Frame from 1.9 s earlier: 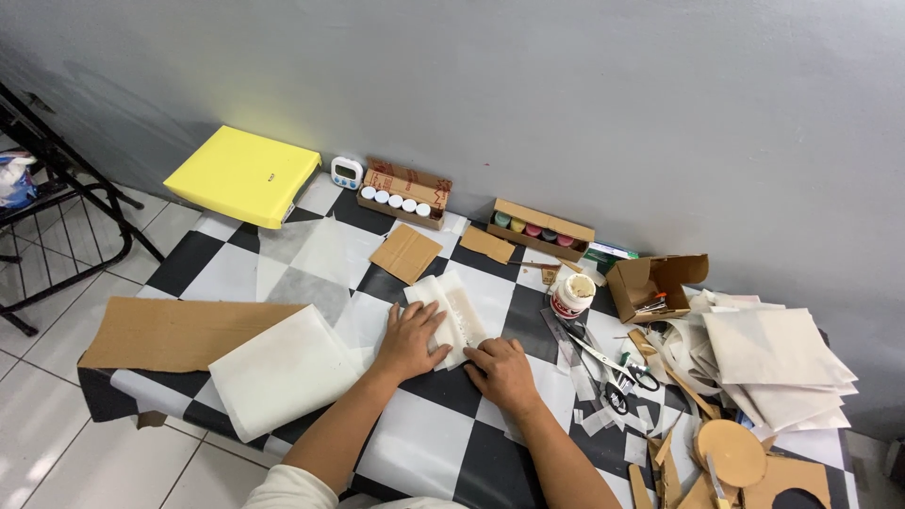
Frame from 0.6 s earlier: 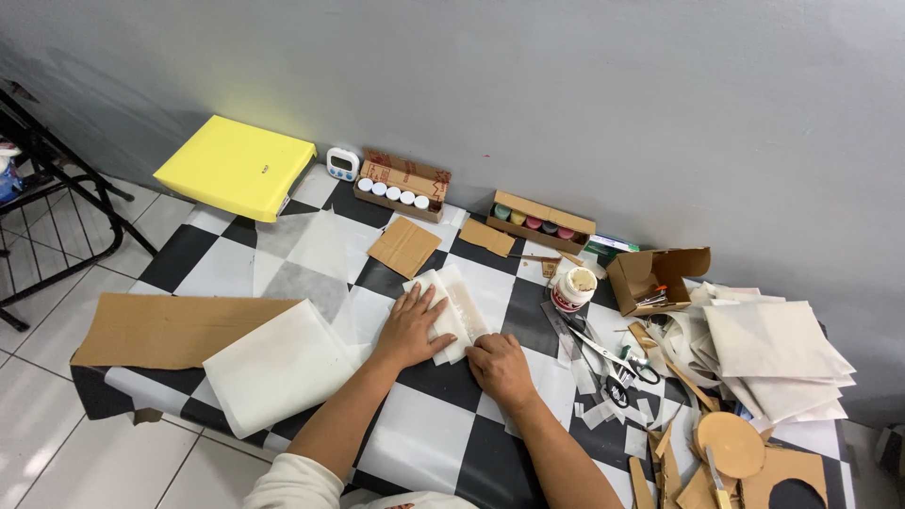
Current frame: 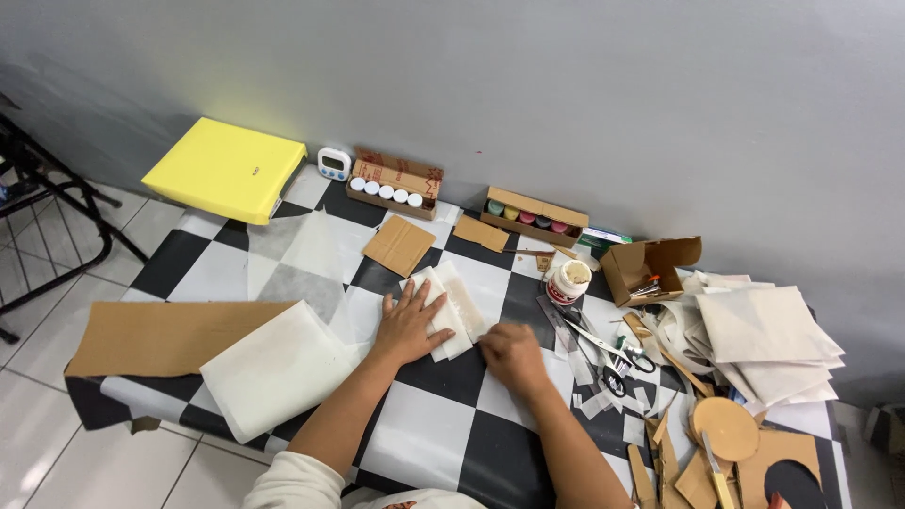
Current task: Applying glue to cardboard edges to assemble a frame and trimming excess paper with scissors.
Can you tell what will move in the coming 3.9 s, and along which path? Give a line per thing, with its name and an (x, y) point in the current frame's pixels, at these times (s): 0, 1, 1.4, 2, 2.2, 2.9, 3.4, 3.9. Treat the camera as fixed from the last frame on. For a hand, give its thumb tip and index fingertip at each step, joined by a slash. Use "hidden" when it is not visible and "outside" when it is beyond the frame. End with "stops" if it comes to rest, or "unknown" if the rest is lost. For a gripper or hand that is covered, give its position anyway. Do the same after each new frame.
black-handled scissors: (614, 358) (619, 362) (521, 364) (498, 374) (490, 368) (482, 357) (477, 348) (473, 341)
left hand: (454, 331)/(444, 298) (452, 339)/(437, 295) (452, 331)/(436, 293) (450, 328)/(435, 289) stops
right hand: (481, 342)/(478, 346) (625, 388)/(637, 361) (534, 389)/(531, 361) (499, 402)/(517, 377) (484, 394)/(505, 376) (492, 386)/(501, 379) (483, 378)/(495, 371) (479, 372)/(491, 363)

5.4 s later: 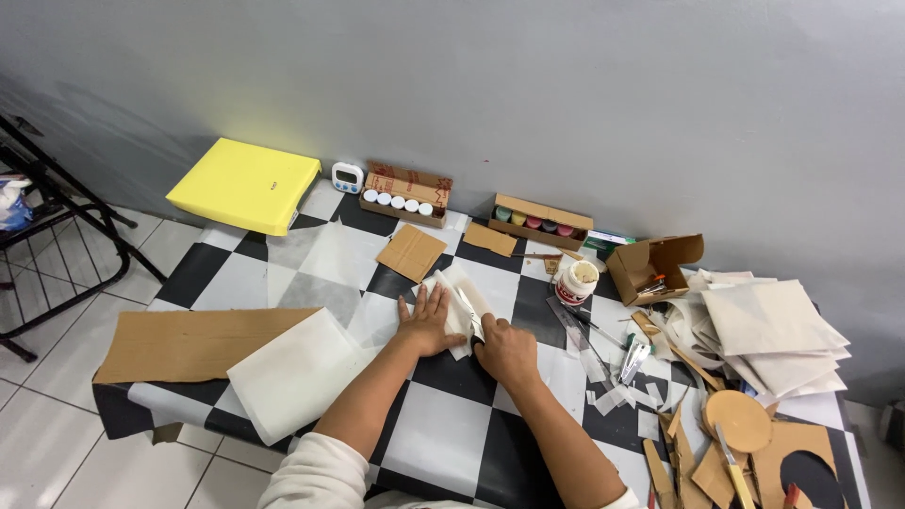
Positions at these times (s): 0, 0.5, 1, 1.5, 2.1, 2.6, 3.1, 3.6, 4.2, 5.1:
black-handled scissors: (474, 322) (467, 313) (457, 297) (526, 298) (551, 317) stops
left hand: (470, 338)/(445, 294) (467, 338)/(444, 295) (460, 341)/(444, 295) (451, 313)/(447, 296) (452, 328)/(446, 310) (459, 340)/(455, 307) (456, 328)/(447, 303) (467, 336)/(458, 305) (472, 337)/(464, 302) (472, 367)/(466, 302)
right hand: (482, 347)/(490, 336) (477, 336)/(482, 326) (473, 317)/(472, 309) (530, 314)/(530, 304) (507, 321)/(496, 310) (498, 333)/(492, 327) (491, 324)/(484, 308) (491, 326)/(483, 308) (491, 328)/(483, 311) (484, 343)/(483, 312)

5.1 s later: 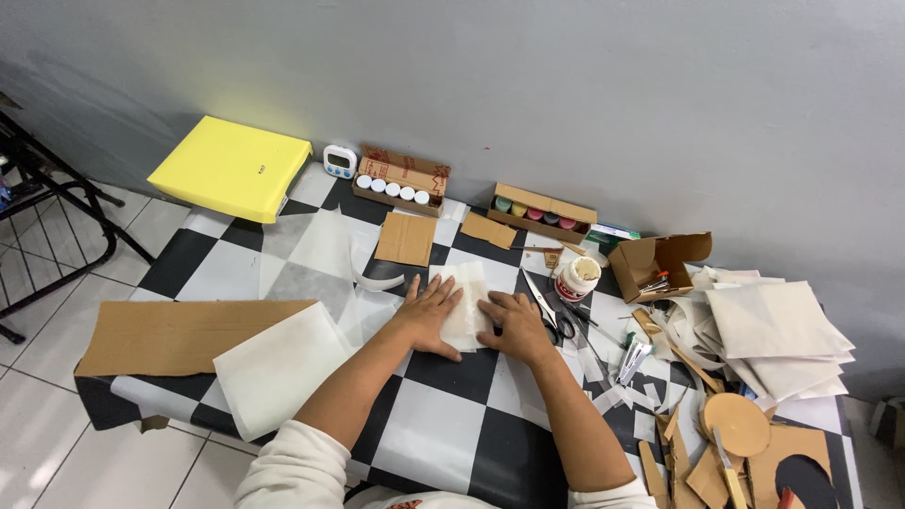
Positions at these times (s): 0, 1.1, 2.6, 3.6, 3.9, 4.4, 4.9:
left hand: (465, 362)/(461, 294) (463, 324)/(460, 290) (463, 323)/(460, 289) (466, 317)/(465, 287) (466, 310)/(464, 278) (468, 293)/(464, 278) (478, 311)/(463, 279)
right hand: (478, 336)/(479, 304) (476, 345)/(486, 347) (477, 344)/(479, 337) (490, 325)/(467, 315) (488, 324)/(467, 314) (492, 346)/(471, 331) (495, 348)/(471, 333)

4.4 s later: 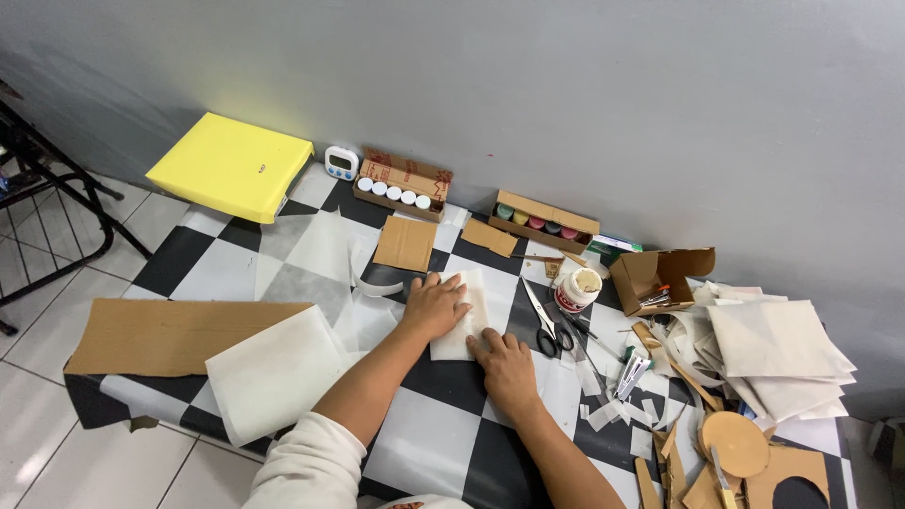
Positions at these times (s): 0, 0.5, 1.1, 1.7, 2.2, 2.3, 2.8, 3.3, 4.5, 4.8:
wooden glue spreader stick: hidden hidden hidden hidden hidden hidden hidden (583, 268) (529, 316) (519, 316)
curled white paper strip: (373, 290) (373, 290) (373, 290) (377, 292) (371, 271) (380, 266) stops
left hand: (467, 304)/(464, 288) (477, 322)/(463, 288) (480, 363)/(463, 285) (442, 285)/(439, 302) (434, 310)/(416, 287) (438, 318)/(425, 305) (461, 313)/(464, 299) (491, 313)/(483, 303) (480, 299)/(479, 295) (476, 293)/(476, 295)
right hand: (490, 358)/(469, 342) (493, 360)/(470, 344) (497, 347)/(497, 347) (515, 325)/(514, 333) (499, 340)/(517, 333) (489, 347)/(496, 318) (515, 330)/(523, 340) (585, 275)/(589, 274) (546, 323)/(548, 314) (534, 324)/(533, 315)

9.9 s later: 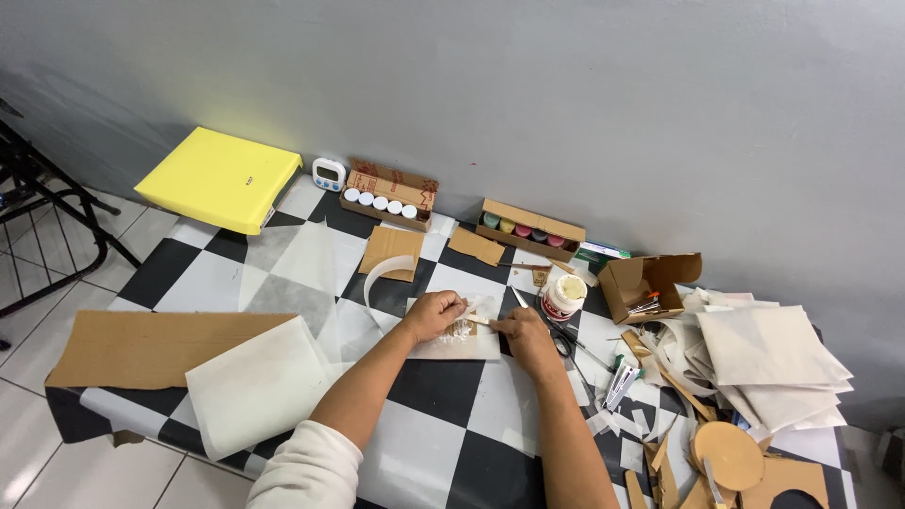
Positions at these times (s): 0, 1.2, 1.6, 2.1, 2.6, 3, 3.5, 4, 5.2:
wooden glue spreader stick: (482, 321) (487, 333) (490, 328) (488, 323) (486, 315) (477, 329) (478, 336) (555, 316) (573, 275)
left hand: (463, 307)/(463, 313) (463, 306)/(463, 312) (462, 306)/(462, 312) (461, 305)/(461, 311) (461, 304)/(463, 309) (462, 305)/(464, 309) (463, 306)/(464, 310) (465, 319)/(475, 311) (471, 336)/(482, 315)
right hand: (503, 330)/(489, 327) (510, 340)/(497, 331) (516, 338)/(503, 327) (510, 331)/(498, 322) (504, 328)/(496, 319) (499, 335)/(485, 328) (500, 341)/(487, 333) (572, 331)/(565, 322) (589, 285)/(572, 272)

